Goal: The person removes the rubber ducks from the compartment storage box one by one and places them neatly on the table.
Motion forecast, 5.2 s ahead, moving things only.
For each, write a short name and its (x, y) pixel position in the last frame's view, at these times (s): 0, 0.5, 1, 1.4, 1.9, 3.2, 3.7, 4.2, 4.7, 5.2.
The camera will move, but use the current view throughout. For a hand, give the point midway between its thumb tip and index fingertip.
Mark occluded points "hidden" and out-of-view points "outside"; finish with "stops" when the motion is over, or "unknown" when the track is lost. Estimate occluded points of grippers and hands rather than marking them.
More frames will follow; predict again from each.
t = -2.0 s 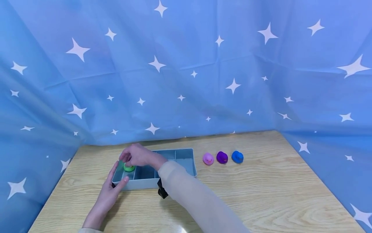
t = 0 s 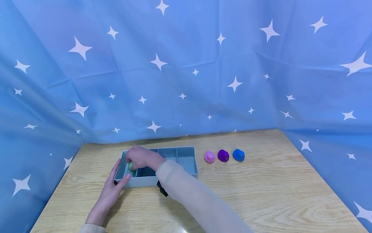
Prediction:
green rubber duck: (132, 166) (131, 168) (129, 168) (128, 165) (145, 156) (216, 143) (237, 143) (246, 147) (253, 151) (252, 154)
right hand: (134, 168) (134, 167) (130, 168) (130, 165) (147, 156) (220, 143) (241, 142) (252, 145) (259, 150) (258, 154)

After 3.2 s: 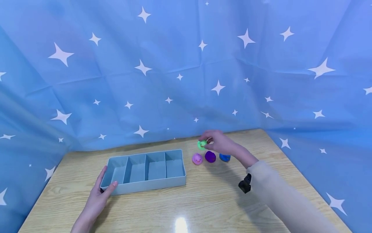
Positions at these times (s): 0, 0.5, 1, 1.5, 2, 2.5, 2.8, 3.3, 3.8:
green rubber duck: (202, 144) (222, 144) (230, 147) (237, 150) (237, 154) stops
right hand: (206, 145) (226, 143) (236, 145) (243, 149) stops

